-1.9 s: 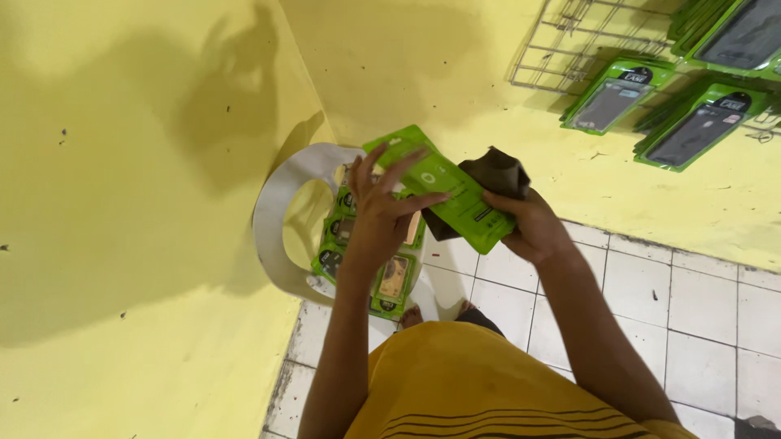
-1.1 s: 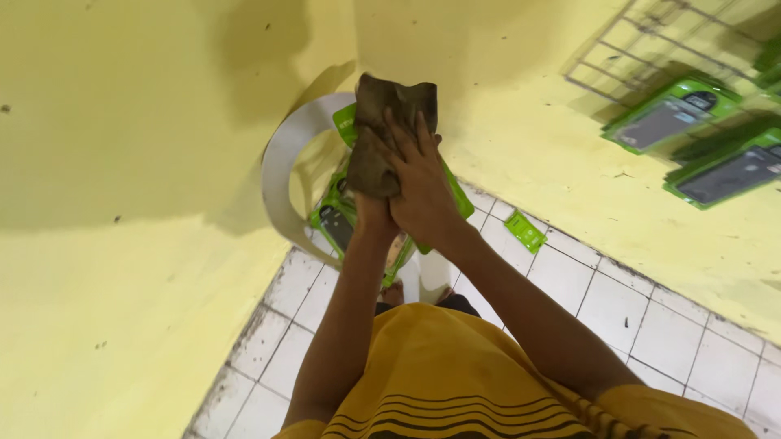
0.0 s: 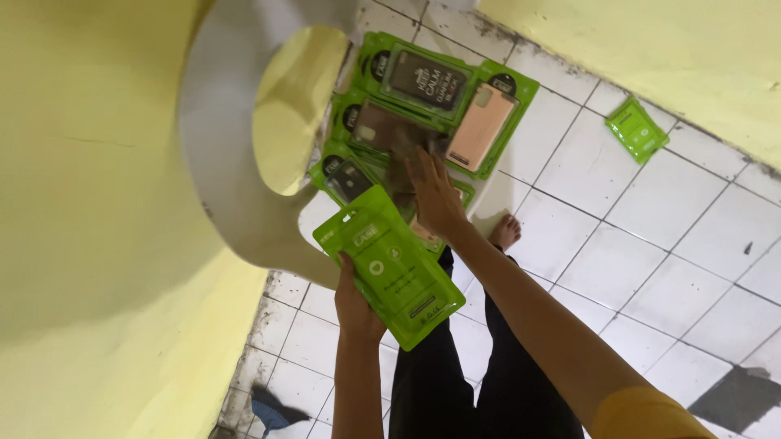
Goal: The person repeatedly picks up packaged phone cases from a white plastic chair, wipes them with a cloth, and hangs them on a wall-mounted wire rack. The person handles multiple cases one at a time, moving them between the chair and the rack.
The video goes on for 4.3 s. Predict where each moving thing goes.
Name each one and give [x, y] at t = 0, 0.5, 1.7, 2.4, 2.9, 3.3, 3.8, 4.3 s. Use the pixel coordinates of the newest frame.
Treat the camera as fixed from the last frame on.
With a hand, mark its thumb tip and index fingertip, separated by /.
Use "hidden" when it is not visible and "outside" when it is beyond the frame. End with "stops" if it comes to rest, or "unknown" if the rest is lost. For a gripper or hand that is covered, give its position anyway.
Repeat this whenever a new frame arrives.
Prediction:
dark brown cloth: [412, 156] [399, 190] [399, 190] [399, 190] [399, 190] [399, 190] [411, 190] [484, 205]
black phone case in green package: [389, 268] [627, 265] outside outside outside hidden hidden hidden
maroon phone case in green package: [378, 127] [378, 127] [378, 127] [378, 127] [378, 127] [378, 127] [378, 127] [383, 145]
left hand: [343, 255]/[368, 236] [667, 314]/[677, 255] outside outside [546, 264]/[544, 234] [398, 238]/[381, 215] [412, 211]/[404, 198] [403, 166]/[365, 170]
right hand: [427, 199]/[412, 157] [624, 303]/[628, 272] outside outside [635, 264]/[633, 256] [480, 264]/[480, 268] [465, 257]/[456, 263] [493, 195]/[480, 189]

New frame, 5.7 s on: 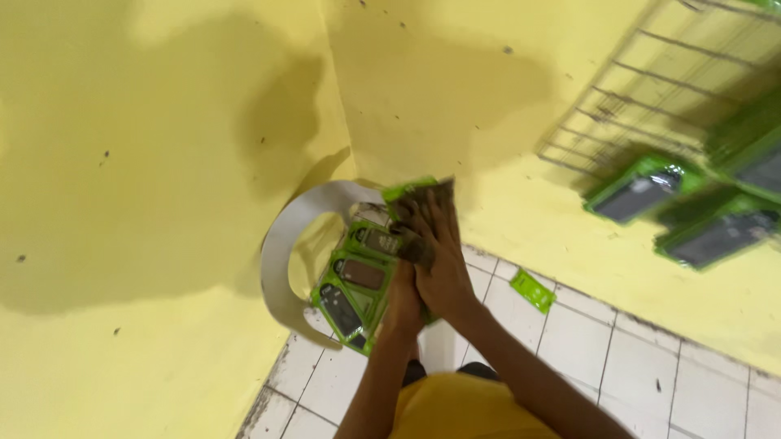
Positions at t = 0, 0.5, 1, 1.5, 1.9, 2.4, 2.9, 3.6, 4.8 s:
dark brown cloth: [423, 219] [504, 327] [580, 353] [533, 320] [409, 395] [403, 398] [397, 323] [367, 296] [367, 296]
maroon phone case in green package: [412, 213] [451, 251] [557, 355] [492, 394] [394, 334] [323, 381] [376, 395] [443, 313] [652, 229]
left hand: [430, 255]/[435, 237] [428, 266]/[438, 244] [554, 367]/[576, 344] [486, 389]/[509, 372] [369, 357]/[401, 335] [288, 380]/[323, 352] [349, 387]/[349, 376] [429, 301]/[422, 294] [636, 233]/[625, 219]
right hand: [413, 250]/[410, 206] [534, 378]/[520, 341] [581, 400]/[610, 357] [541, 375]/[559, 335] outside/[412, 418] [426, 422]/[408, 406] [395, 331]/[398, 320] [476, 307]/[464, 306] [649, 260]/[651, 267]

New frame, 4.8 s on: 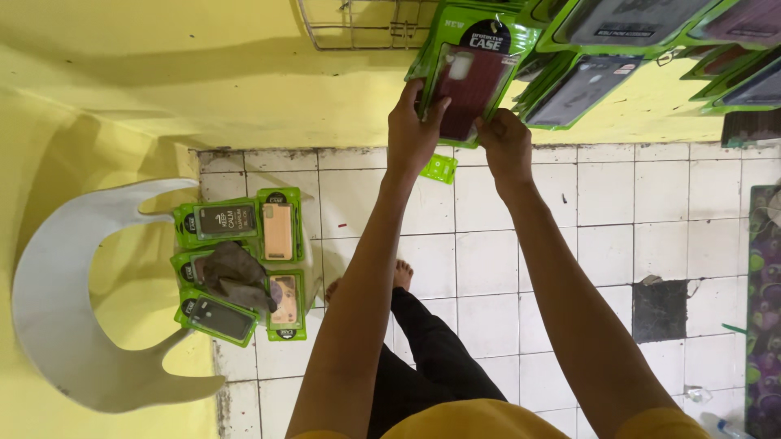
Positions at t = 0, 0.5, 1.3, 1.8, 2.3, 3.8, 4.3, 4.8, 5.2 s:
dark brown cloth: [237, 276] [237, 276] [213, 281] [227, 283] [252, 299] stops
Keep Calm phone case in green package: [223, 219] [223, 219] [223, 219] [196, 241] [167, 223] outside outside [516, 379] [438, 220]
left hand: [445, 104]/[429, 89] [383, 206]/[364, 190] [219, 296]/[199, 292] [233, 307]/[224, 299] [214, 319]/[204, 310] outside outside outside/[493, 414] [405, 289]/[397, 266]
right hand: [478, 125]/[483, 132] [454, 206]/[459, 190] [221, 259]/[197, 223] [233, 254]/[209, 235] [204, 246]/[212, 240] outside/[596, 423] outside [538, 432]/[533, 412] [459, 283]/[462, 271]

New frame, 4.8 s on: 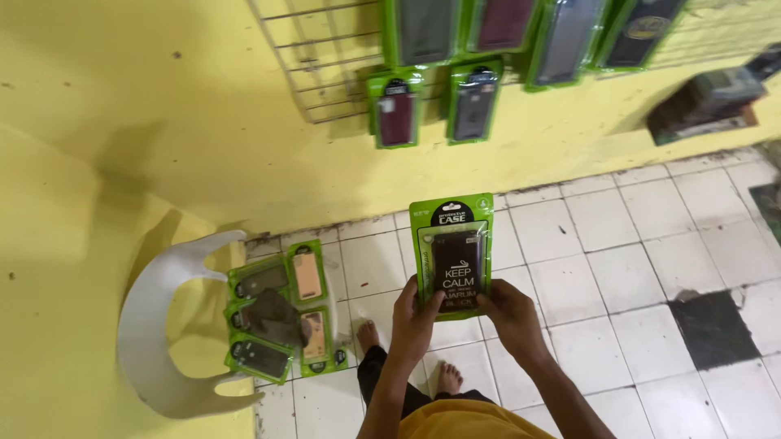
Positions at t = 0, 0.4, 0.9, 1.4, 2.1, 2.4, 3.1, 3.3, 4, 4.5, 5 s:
Keep Calm phone case in green package: [454, 260] [376, 166] [299, 27] outside [283, 28] stops
black phone case with round cutout in green package: [260, 359] [260, 359] [260, 359] [260, 359] [260, 359] [260, 359] [260, 359] [260, 359] [267, 387] [255, 390] [301, 347]
left hand: [443, 292]/[438, 278] [369, 210]/[364, 202] [303, 94]/[295, 74] [289, 57]/[278, 28] [338, 169]/[329, 150] [347, 259]/[345, 245] outside [292, 431]/[277, 428] [268, 382]/[246, 422] [249, 395]/[246, 404] [250, 381]/[262, 378]
right hand: [481, 298]/[479, 290] [404, 207]/[407, 202] [351, 88]/[354, 74] [338, 35]/[341, 24] [420, 209]/[426, 194] [447, 264]/[448, 252] [332, 389]/[326, 380] [317, 394]/[311, 387] [299, 373]/[297, 370] [312, 365]/[312, 365] [291, 349]/[299, 348]

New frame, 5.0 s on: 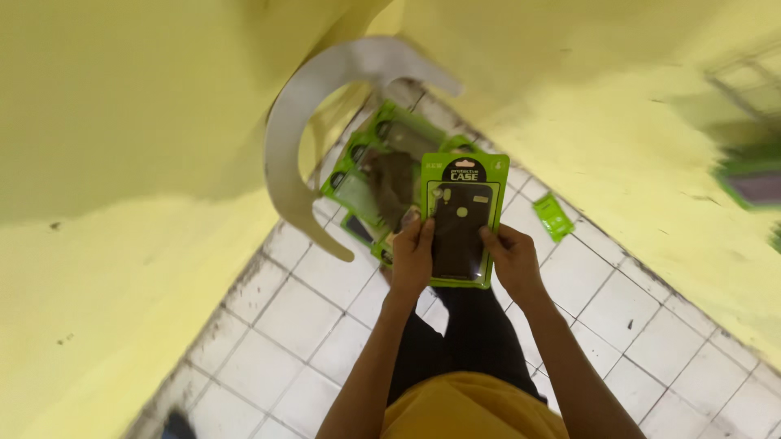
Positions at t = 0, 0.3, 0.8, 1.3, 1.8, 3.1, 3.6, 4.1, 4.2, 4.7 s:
black phone case with round cutout in green package: [461, 223] [546, 241] [679, 286] [718, 236] outside outside stops
left hand: [433, 220]/[437, 225] [543, 260]/[526, 274] [694, 361]/[683, 347] [736, 302]/[736, 274] outside outside [530, 208]/[523, 190] [373, 233]/[364, 223] [374, 218]/[364, 208] [418, 187]/[405, 168]
right hand: [483, 231]/[479, 233] [611, 275]/[600, 292] [763, 356]/[726, 364] [748, 340]/[741, 323] outside outside [640, 242]/[628, 231] [440, 228]/[437, 223] [425, 216]/[428, 210] [423, 183]/[447, 181]

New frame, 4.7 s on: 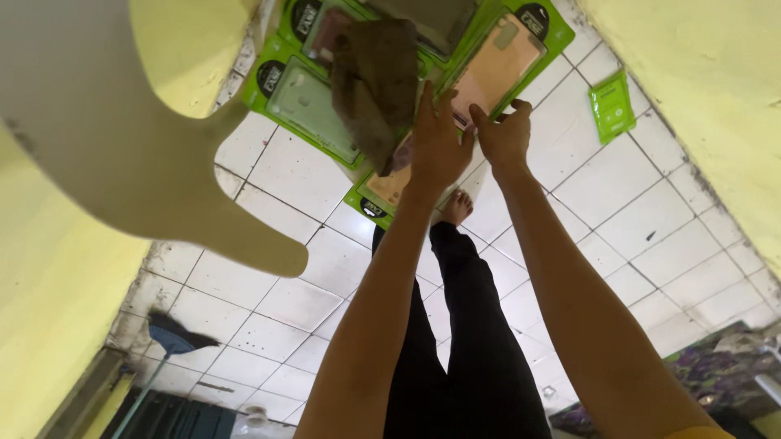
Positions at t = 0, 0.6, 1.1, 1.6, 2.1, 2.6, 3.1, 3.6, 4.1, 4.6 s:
pink phone case in green package: [498, 67] [511, 155] outside outside hidden hidden hidden hidden hidden hidden
left hand: [471, 131]/[451, 91] [490, 206]/[476, 184] outside unknown
right hand: [474, 111]/[514, 105] [508, 223]/[517, 205] outside outside unknown

